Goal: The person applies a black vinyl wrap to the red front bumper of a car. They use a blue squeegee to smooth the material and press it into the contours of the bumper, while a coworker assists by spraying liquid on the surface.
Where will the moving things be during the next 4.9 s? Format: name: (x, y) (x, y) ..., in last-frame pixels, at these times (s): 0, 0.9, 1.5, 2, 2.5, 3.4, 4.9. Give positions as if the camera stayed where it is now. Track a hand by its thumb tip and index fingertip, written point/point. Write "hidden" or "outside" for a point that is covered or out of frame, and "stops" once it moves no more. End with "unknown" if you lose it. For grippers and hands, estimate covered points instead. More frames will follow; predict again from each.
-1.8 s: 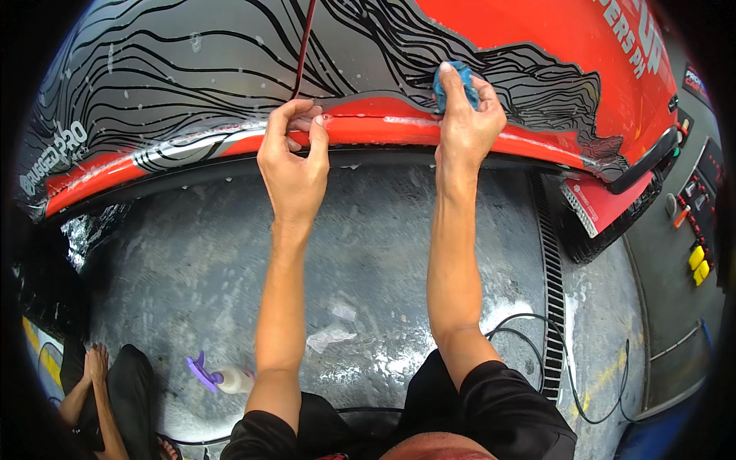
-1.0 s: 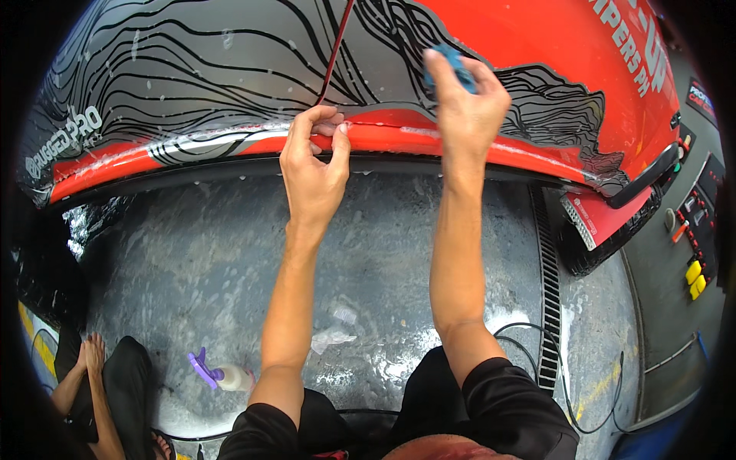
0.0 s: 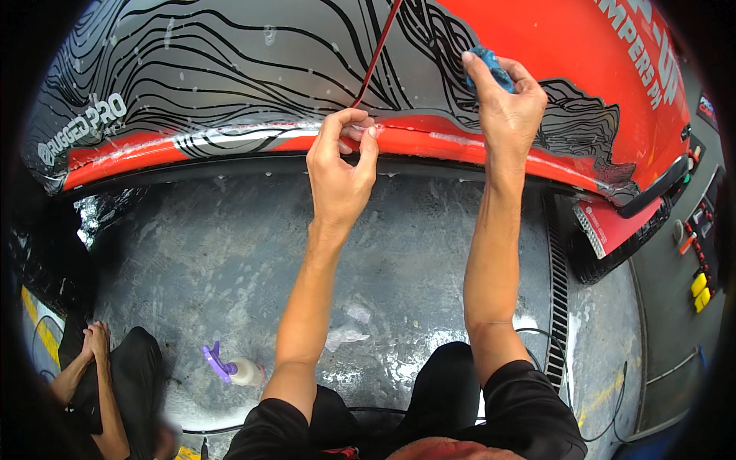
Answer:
blue clay bar: (489, 70) (487, 40) (488, 48) (492, 46) (497, 42) (490, 36) (446, 155)
left hand: (370, 129)/(363, 115) (377, 132)/(370, 118) (386, 131)/(379, 118) (384, 130)/(377, 118) (381, 134)/(373, 122) (384, 130)/(377, 118) (443, 156)/(439, 125)
right hand: (469, 51)/(474, 64) (466, 40)/(480, 40) (466, 44)/(479, 42) (467, 40)/(479, 40) (470, 33)/(486, 36) (466, 30)/(479, 37) (470, 131)/(439, 137)

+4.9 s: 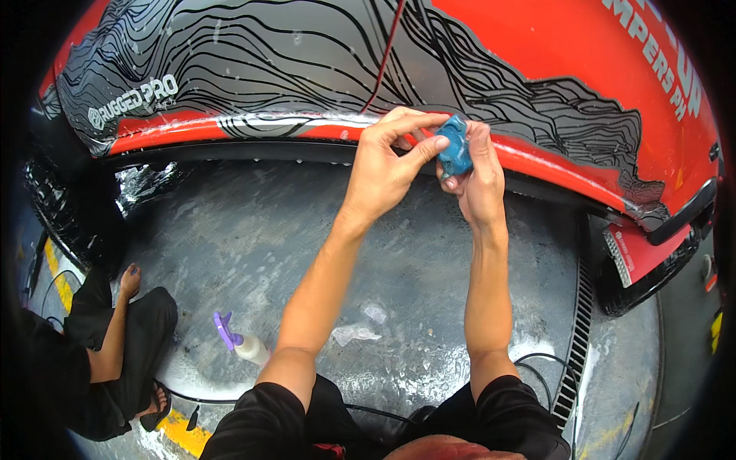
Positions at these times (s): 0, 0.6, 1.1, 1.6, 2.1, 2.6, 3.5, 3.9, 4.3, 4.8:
blue clay bar: (454, 146) (461, 142) (501, 126) (522, 129) (503, 121) (483, 116) (497, 129) (464, 121) (482, 124) (471, 121)
left hand: (449, 145)/(447, 117) (451, 138)/(454, 120) (428, 129)/(429, 117) (416, 135)/(417, 126) (416, 148)/(413, 126) (415, 149)/(417, 126) (416, 146)/(419, 123) stops
right hand: (478, 124)/(450, 130) (461, 152)/(460, 134) (487, 130)/(498, 117) (508, 128)/(516, 119) (496, 118)/(505, 110) (467, 110)/(480, 104) (487, 125)/(496, 117) (453, 122)/(460, 110) (474, 123)/(482, 111) (462, 123)/(469, 111)

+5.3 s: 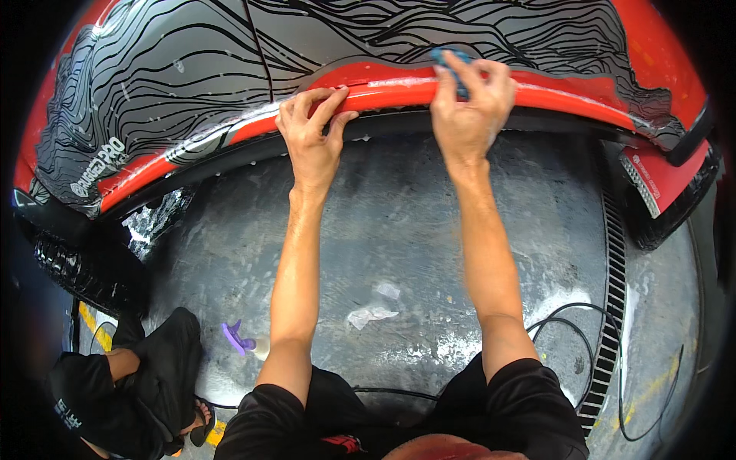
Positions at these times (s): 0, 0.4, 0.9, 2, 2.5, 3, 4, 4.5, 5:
blue clay bar: (454, 68) (479, 65) (458, 64) (494, 66) (512, 64) (505, 57) (393, 100) (405, 98) (514, 57)
left hand: (355, 113)/(347, 89) (355, 114)/(347, 90) (349, 113)/(343, 88) (349, 116)/(342, 88) (347, 115)/(341, 88) (347, 115)/(341, 88) (394, 95)/(385, 72) (370, 85)/(368, 81) (338, 74)/(332, 63)
right hand: (441, 70)/(446, 56) (458, 65)/(464, 52) (448, 62)/(455, 52) (479, 62)/(488, 50) (501, 54)/(511, 47) (495, 50)/(504, 41) (393, 96)/(378, 80) (371, 98)/(369, 92) (492, 35)/(497, 37)

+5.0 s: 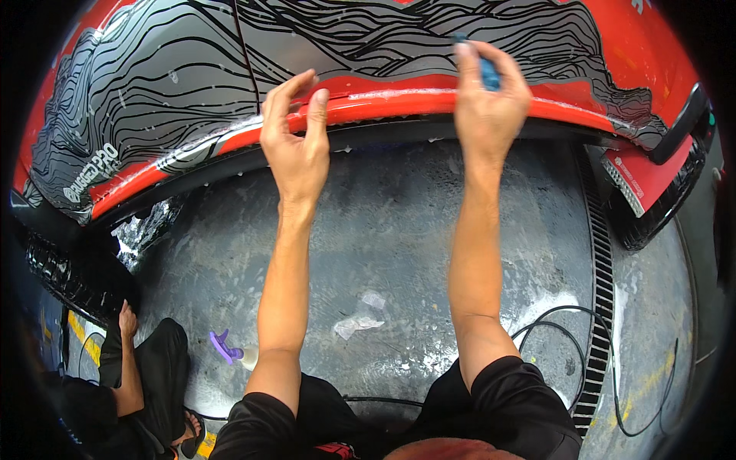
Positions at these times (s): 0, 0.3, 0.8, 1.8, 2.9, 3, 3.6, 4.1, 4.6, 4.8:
blue clay bar: (483, 67) (486, 74) (483, 74) (493, 72) (486, 63) (476, 61) (475, 67) (468, 67) (467, 78) (466, 77)
left hand: (319, 90)/(313, 79) (305, 105)/(293, 97) (330, 117)/(311, 104) (336, 126)/(321, 105) stops
right hand: (461, 48)/(467, 49) (471, 59)/(479, 53) (470, 58)/(478, 55) (479, 56)/(485, 54) (463, 47)/(468, 45) (459, 47)/(464, 44) (463, 52)/(469, 52) (457, 49)/(464, 51) (457, 61)/(462, 62) (450, 62)/(456, 62)

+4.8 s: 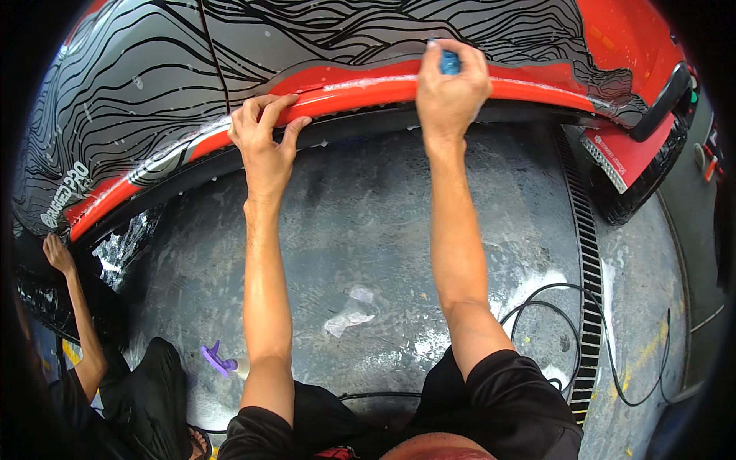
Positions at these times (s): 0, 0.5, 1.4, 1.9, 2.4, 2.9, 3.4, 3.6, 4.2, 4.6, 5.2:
blue clay bar: (447, 61) (453, 59) (461, 57) (493, 67) (464, 69) (468, 69) (469, 70) (472, 68) (469, 67) (462, 69) (478, 64)
right hand: (430, 46)/(436, 46) (445, 44)/(450, 44) (441, 43)/(445, 42) (476, 53)/(481, 56) (446, 51)/(453, 55) (454, 53)/(458, 57) (455, 55)/(459, 58) (453, 54)/(457, 56) (454, 53)/(457, 54) (450, 52)/(453, 55) (482, 34)/(480, 25)

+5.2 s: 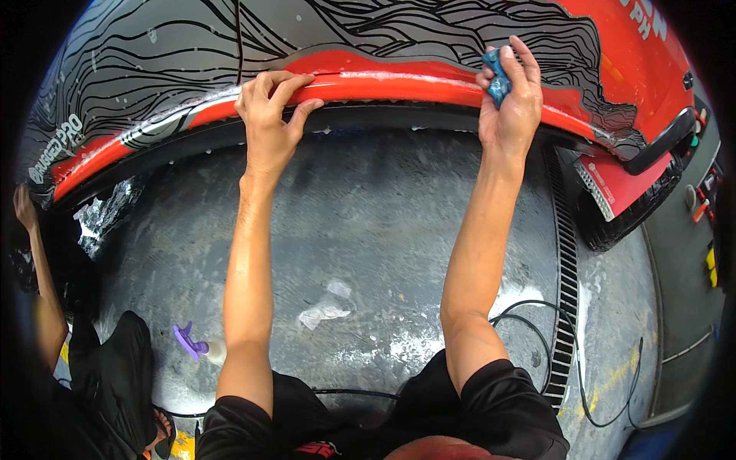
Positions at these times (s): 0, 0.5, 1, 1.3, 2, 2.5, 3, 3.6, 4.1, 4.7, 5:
blue clay bar: (497, 77) (526, 92) (500, 85) (470, 76) (405, 81) (398, 80) (434, 83) (434, 83) (436, 79) (421, 77) (333, 72)
left hand: (321, 103)/(311, 76) (321, 104)/(311, 77) (321, 101)/(312, 76) (318, 102)/(308, 76) (320, 101)/(311, 75) (319, 102)/(311, 76) (319, 103)/(311, 77) (320, 101)/(311, 76) (322, 101)/(311, 76) (307, 99)/(294, 78) (300, 101)/(285, 78)
right hand: (507, 50)/(506, 42) (543, 62)/(533, 65) (509, 62)/(509, 67) (458, 71)/(467, 53) (399, 78)/(411, 53) (397, 76)/(406, 50) (425, 80)/(427, 64) (416, 74)/(421, 61) (430, 75)/(447, 61) (410, 72)/(439, 57) (319, 71)/(336, 60)

